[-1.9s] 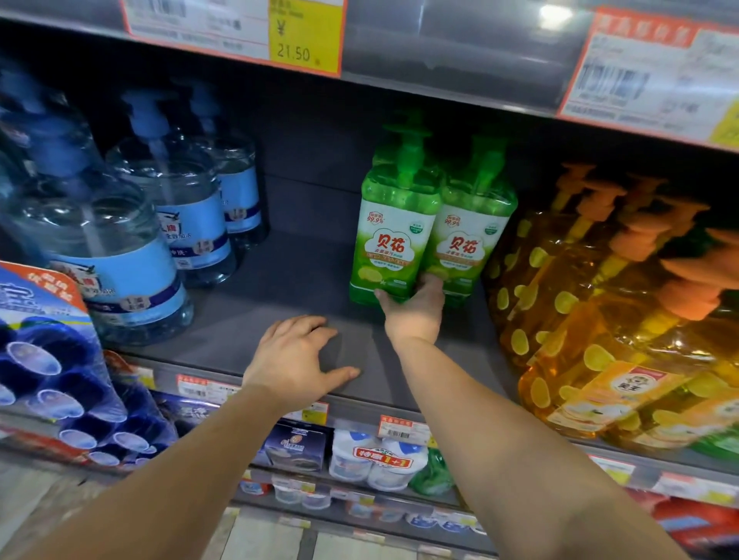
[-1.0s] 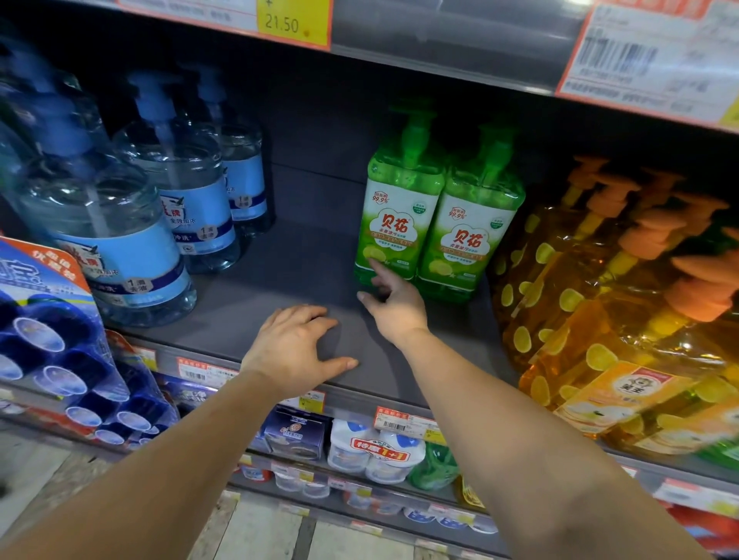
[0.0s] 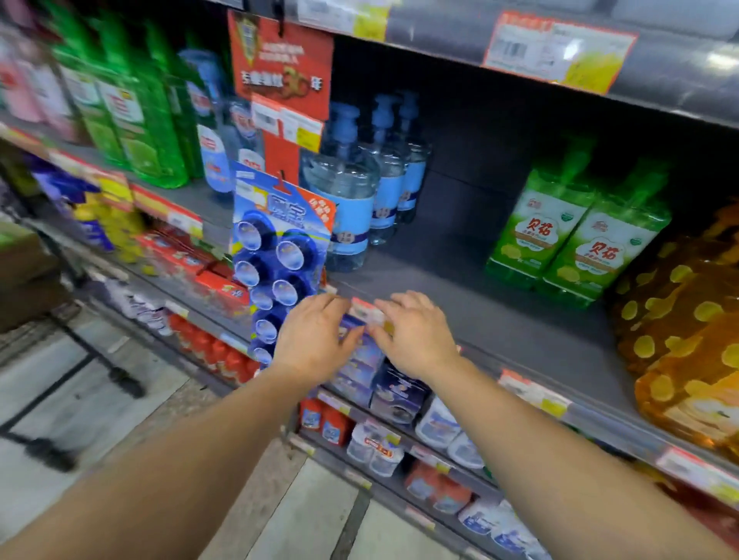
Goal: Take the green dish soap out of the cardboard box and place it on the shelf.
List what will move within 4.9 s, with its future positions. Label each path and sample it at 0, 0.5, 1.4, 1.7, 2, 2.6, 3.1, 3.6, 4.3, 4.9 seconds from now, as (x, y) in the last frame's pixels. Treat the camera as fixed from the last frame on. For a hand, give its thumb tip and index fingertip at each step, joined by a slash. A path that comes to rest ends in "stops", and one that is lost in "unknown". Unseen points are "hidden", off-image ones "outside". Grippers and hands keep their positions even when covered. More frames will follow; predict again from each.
green dish soap pump bottle: hidden outside outside outside outside outside outside outside (93, 429) (518, 285)
left hand: (358, 330)/(345, 309) outside outside outside outside outside outside outside (106, 424)/(163, 294) (506, 295)/(529, 208)
right hand: (370, 324)/(375, 298) outside outside outside outside outside outside outside (111, 447)/(197, 471) (468, 326)/(518, 332)

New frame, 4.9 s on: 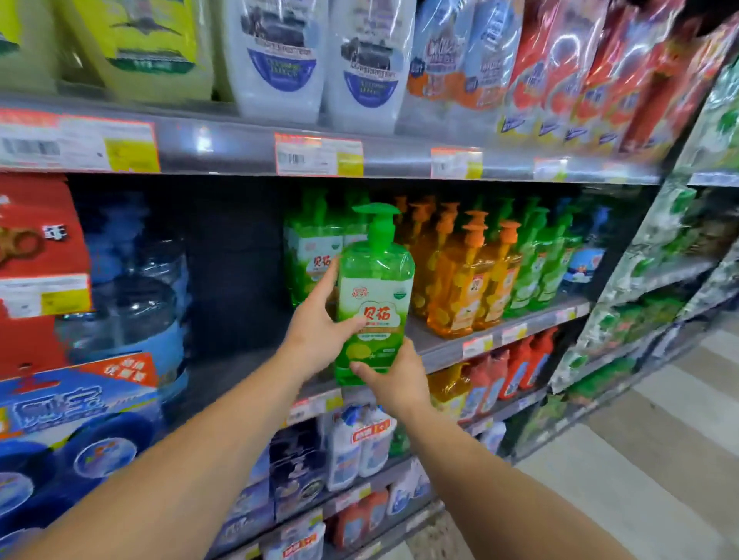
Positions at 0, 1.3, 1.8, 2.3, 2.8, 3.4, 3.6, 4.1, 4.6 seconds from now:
green dish soap pump bottle: (374, 312) (367, 271) (367, 269) (373, 265) stops
left hand: (366, 322)/(340, 256) (380, 351)/(338, 334) (376, 353)/(338, 335) (297, 428)/(261, 408) unknown
right hand: (351, 363)/(379, 340) (370, 305)/(377, 293) (369, 303)/(375, 292) (297, 386)/(289, 360) unknown

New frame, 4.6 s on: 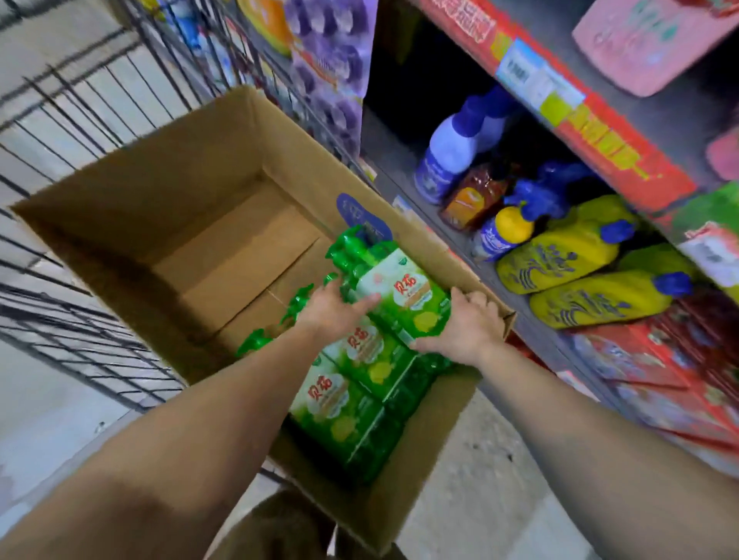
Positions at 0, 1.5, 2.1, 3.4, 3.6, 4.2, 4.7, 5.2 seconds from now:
green dish soap pump bottle: (408, 299) hidden hidden outside outside outside outside outside
right hand: (405, 344)/(454, 290) outside outside outside outside outside outside outside

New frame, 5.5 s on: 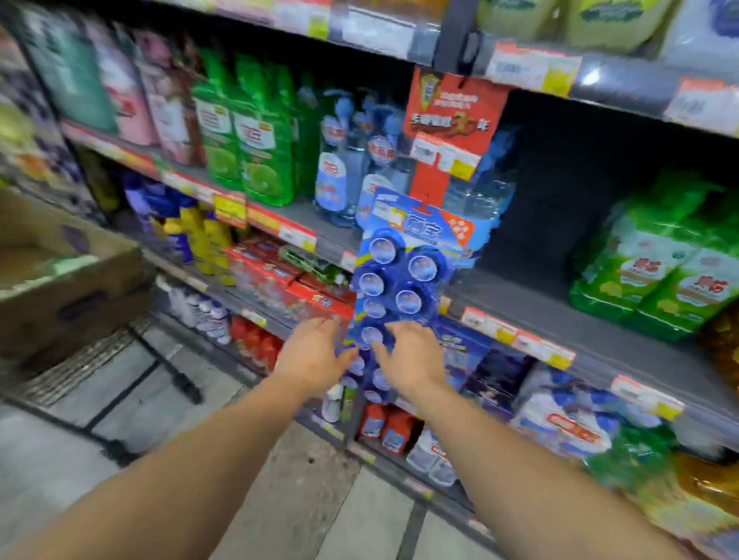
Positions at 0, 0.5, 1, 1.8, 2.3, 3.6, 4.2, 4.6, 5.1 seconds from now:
green dish soap pump bottle: hidden outside outside outside outside outside outside (73, 183) (379, 318)
left hand: (355, 346)/(339, 321) outside outside outside outside (10, 295)/outside (14, 259)/outside (112, 235)/(99, 189) (380, 364)/(380, 320)
right hand: (375, 338)/(386, 327) outside/(6, 335) outside/(9, 267) (15, 260)/(34, 250) outside/(5, 266) outside (0, 226)/(22, 203) (117, 191)/(148, 166) (402, 307)/(440, 275)

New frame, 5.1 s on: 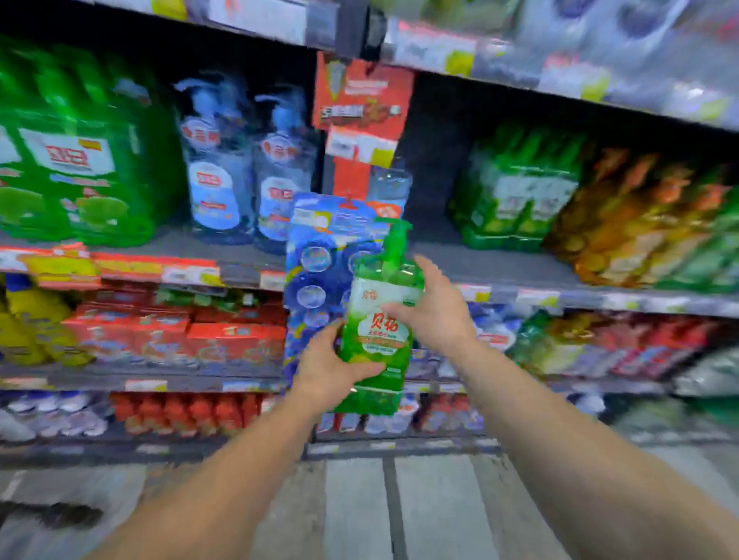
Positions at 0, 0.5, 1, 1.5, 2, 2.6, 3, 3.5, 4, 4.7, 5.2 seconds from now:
green dish soap pump bottle: (379, 333) (549, 262) (562, 221) (572, 216) (573, 213) stops
left hand: (379, 372)/(359, 330) (538, 295)/(521, 253) (552, 254)/(530, 220) (543, 256)/(521, 229) (537, 253)/(519, 237) (410, 316)/(393, 303) outside outside outside outside outside
right hand: (384, 310)/(402, 266) (558, 244)/(578, 228) (568, 213)/(600, 184) (572, 220)/(602, 179) (567, 217)/(599, 176) (418, 303)/(405, 279) outside outside outside outside outside

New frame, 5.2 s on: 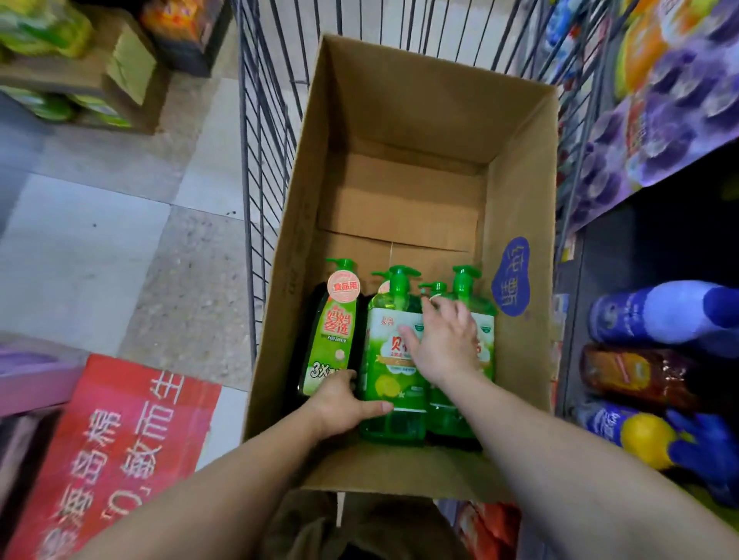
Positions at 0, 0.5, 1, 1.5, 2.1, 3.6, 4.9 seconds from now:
green dish soap pump bottle: (395, 365) (393, 366) (373, 363) (372, 352) (458, 454) hidden hidden
left hand: (389, 408)/(356, 373) (383, 414)/(361, 381) (359, 412)/(344, 382) (357, 405)/(341, 370) (379, 481)/(408, 413) unknown
right hand: (401, 321)/(427, 294) (401, 316)/(423, 294) (381, 319)/(404, 291) (382, 311)/(411, 278) (508, 440)/(663, 436) unknown

